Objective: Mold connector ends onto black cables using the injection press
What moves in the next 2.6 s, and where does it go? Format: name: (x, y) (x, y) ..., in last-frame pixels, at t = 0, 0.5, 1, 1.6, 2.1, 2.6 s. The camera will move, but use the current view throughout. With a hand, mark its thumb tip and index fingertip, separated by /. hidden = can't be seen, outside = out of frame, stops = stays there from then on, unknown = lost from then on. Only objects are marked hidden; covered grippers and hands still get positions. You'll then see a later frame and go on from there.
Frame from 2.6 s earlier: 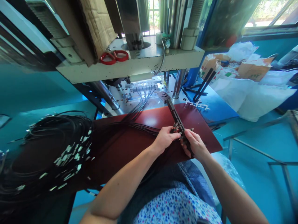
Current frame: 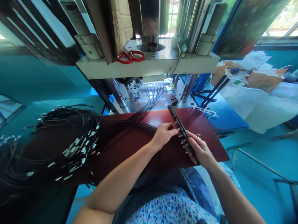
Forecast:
bunch of black cables with metal connectors: (150, 129) (147, 128) (145, 127) (142, 126) stops
left hand: (180, 130)/(176, 133) (173, 124)/(173, 130) (175, 126)/(172, 133) (170, 120)/(167, 125) (171, 122)/(168, 128) (169, 122)/(168, 125)

